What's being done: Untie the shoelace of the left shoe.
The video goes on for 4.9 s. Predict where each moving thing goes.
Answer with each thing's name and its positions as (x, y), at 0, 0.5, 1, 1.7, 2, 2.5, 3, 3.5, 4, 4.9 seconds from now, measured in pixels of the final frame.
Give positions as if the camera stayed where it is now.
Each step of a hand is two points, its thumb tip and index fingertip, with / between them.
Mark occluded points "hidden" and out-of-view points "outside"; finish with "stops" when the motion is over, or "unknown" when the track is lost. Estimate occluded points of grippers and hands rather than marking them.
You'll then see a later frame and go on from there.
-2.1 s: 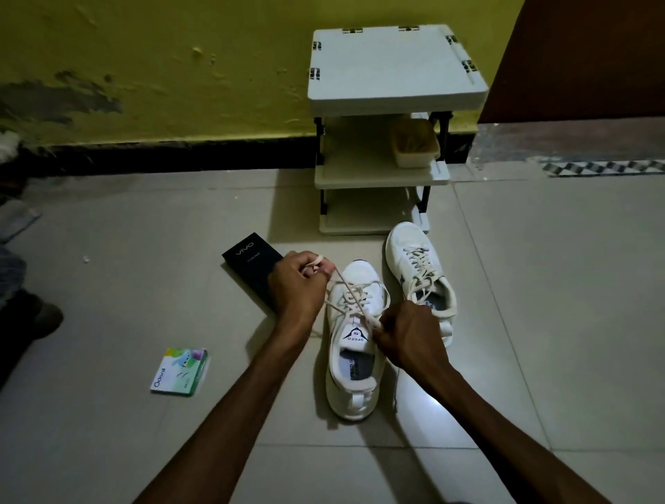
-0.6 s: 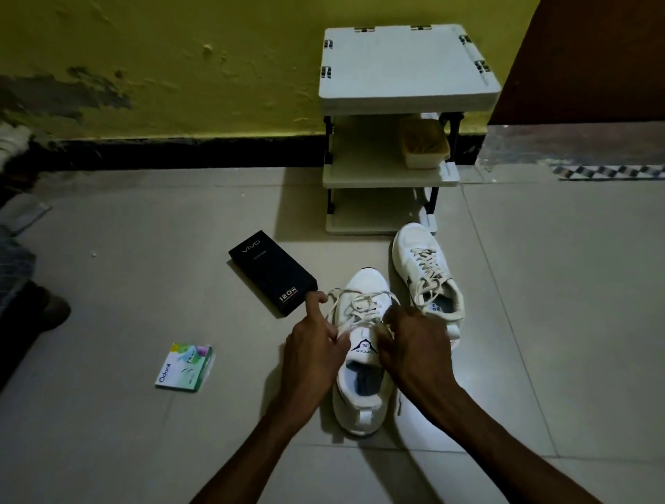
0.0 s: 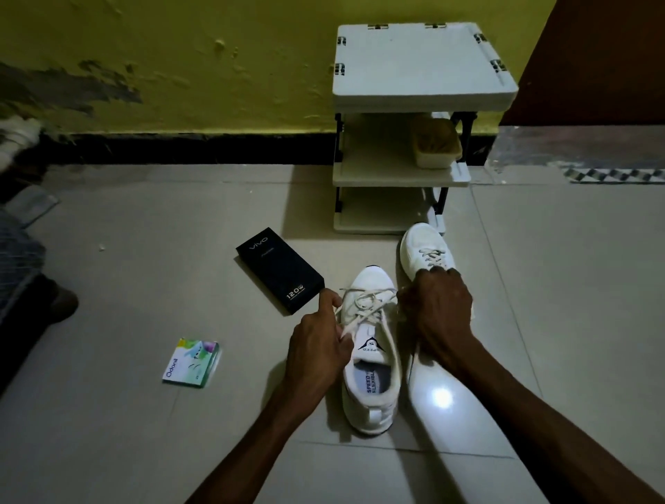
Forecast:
white sneaker: (371, 350) (373, 351) (372, 351) (371, 351) (374, 354) (362, 353) (365, 355) (364, 352) (359, 346) (352, 354)
white shoelace: (369, 306) (356, 307) (372, 302) (358, 301) (389, 294) (369, 306) (378, 276) (366, 303) (362, 288) (358, 295)
left hand: (351, 331)/(341, 301) (364, 333)/(349, 297) (356, 333)/(347, 303) (362, 335)/(349, 302) (362, 338)/(355, 302) (344, 329)/(335, 307) (364, 326)/(360, 303) (344, 302)/(353, 297) (342, 240)/(352, 255) (343, 264)/(353, 271)
right hand: (410, 293)/(422, 291) (375, 344)/(385, 328) (395, 280)/(403, 278) (381, 322)/(386, 310) (429, 229)/(431, 237) (393, 281)/(394, 274) (387, 253)/(382, 231) (390, 333)/(399, 344) (387, 333)/(393, 332) (373, 344)/(380, 342)

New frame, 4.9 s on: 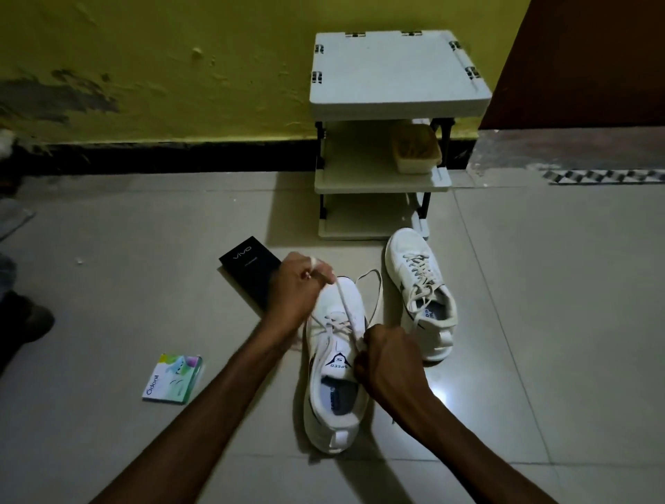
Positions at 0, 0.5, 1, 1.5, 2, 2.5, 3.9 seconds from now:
white sneaker: (337, 364) (340, 368) (343, 370) (349, 368) (355, 371) (354, 376) (358, 380)
white shoelace: (341, 303) (329, 323) (347, 327) (337, 323) (338, 326) (346, 320) (350, 329)
left hand: (325, 272)/(335, 280) (323, 295)/(313, 304) (342, 350)/(326, 334) (334, 340)/(330, 346) (341, 344)/(332, 356) (342, 350)/(334, 359) (345, 354)/(334, 359)
right hand: (357, 353)/(364, 350) (353, 361)/(347, 316) (350, 358)/(353, 348) (362, 351)/(366, 336) (356, 334)/(359, 328) (362, 311)/(353, 304) (358, 332)/(361, 331)

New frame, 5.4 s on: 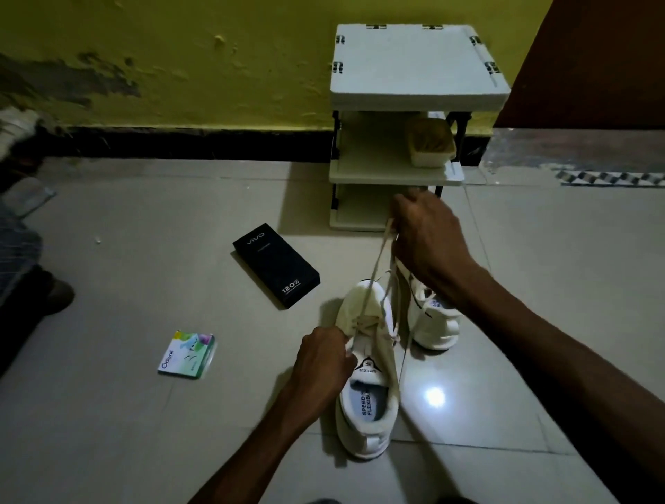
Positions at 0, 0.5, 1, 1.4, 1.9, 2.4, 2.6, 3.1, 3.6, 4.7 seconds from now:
white shoelace: (374, 285) (350, 320) (378, 278) (374, 297) (376, 316) (365, 296) (356, 295) (366, 304) (343, 307) (351, 320)
left hand: (353, 348)/(341, 356) (354, 345)/(340, 347) (357, 346)/(343, 349) (372, 335)/(371, 325) (372, 325)/(343, 340) (362, 256)/(368, 269) (347, 267)/(365, 267) (372, 283)/(379, 293) (309, 267)/(310, 265) (340, 323)/(316, 320)
right hand: (401, 237)/(395, 223) (366, 331)/(358, 322) (385, 246)/(367, 239) (380, 343)/(386, 351) (385, 348)/(387, 359) (375, 349)/(374, 358) (371, 349)/(368, 352) (373, 353)/(376, 362) (376, 349)/(379, 358) (377, 347)/(382, 353)

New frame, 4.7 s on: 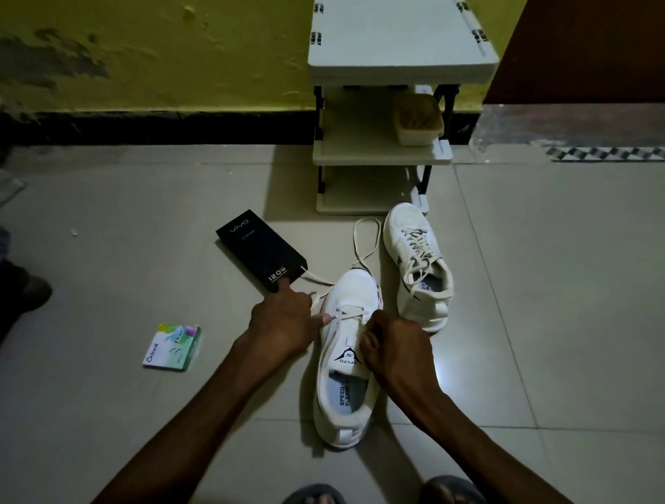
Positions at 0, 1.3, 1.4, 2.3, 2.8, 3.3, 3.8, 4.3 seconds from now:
white sneaker: (347, 358) (349, 357) (349, 342) (355, 359) stops
white shoelace: (339, 307) (347, 299) (352, 286) (362, 275) (348, 296) (346, 303) (345, 286) (341, 297)
left hand: (327, 310)/(303, 308) (330, 326)/(321, 298) (324, 322)/(314, 297) (337, 327)/(329, 291) (338, 329)/(327, 293) (338, 332)/(326, 297) (336, 330)/(327, 296) (342, 327)/(325, 297)
right hand: (365, 333)/(371, 339) (357, 293)/(366, 285) (376, 265)/(388, 265) (359, 237)/(364, 234) (344, 315)/(345, 307) (351, 307)/(351, 303) (352, 270)/(346, 263) (342, 317)/(346, 318)

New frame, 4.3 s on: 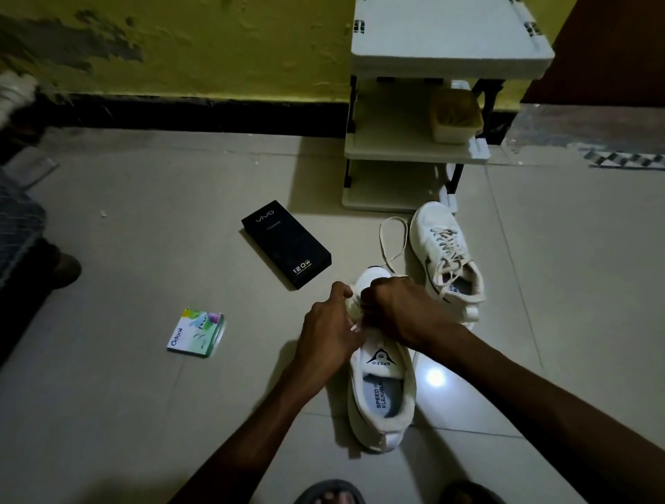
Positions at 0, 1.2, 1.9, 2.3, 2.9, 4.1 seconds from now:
white shoelace: (369, 294) (386, 291) (388, 257) (392, 263) (394, 282) (394, 286)
left hand: (368, 324)/(352, 292) (363, 322)/(352, 299) (363, 317)/(375, 303) (391, 309)/(386, 304) (386, 305)/(390, 299) (389, 303)/(385, 300)
right hand: (369, 314)/(373, 315) (410, 300)/(404, 295) (376, 288)/(389, 283) (397, 328)/(411, 347) (399, 329)/(405, 343) (397, 327)/(408, 341)

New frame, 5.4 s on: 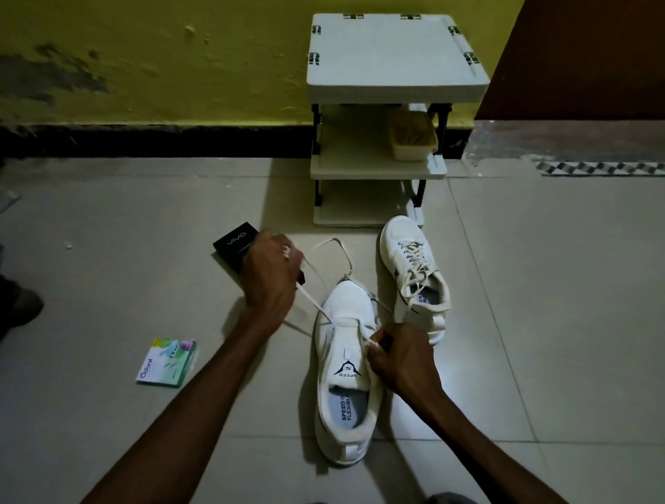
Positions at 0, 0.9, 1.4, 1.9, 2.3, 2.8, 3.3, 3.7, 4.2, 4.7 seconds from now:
white sneaker: (346, 372) (347, 374) (357, 376) (335, 375) (333, 385) (331, 382) stops
white shoelace: (318, 296) (316, 297) (362, 313) (337, 311) (339, 308) (334, 304) (316, 301) (333, 314) (302, 294) (323, 330)
left hand: (289, 244)/(284, 245) (352, 318)/(348, 320) (367, 294)/(356, 306) (346, 285)/(347, 309) (336, 290)/(332, 306) (322, 256)/(313, 283) (324, 237)/(327, 256) (337, 324)/(331, 315) (285, 253)/(288, 247) (330, 325)/(318, 319)
right hand: (371, 345)/(378, 354) (370, 349)/(373, 354) (387, 357)/(399, 356) (348, 360)/(350, 358) (349, 377)/(348, 375) (344, 374)/(348, 373) (336, 392)/(340, 375) (335, 369)/(342, 363) (331, 364)/(338, 356) (328, 364)/(338, 352)

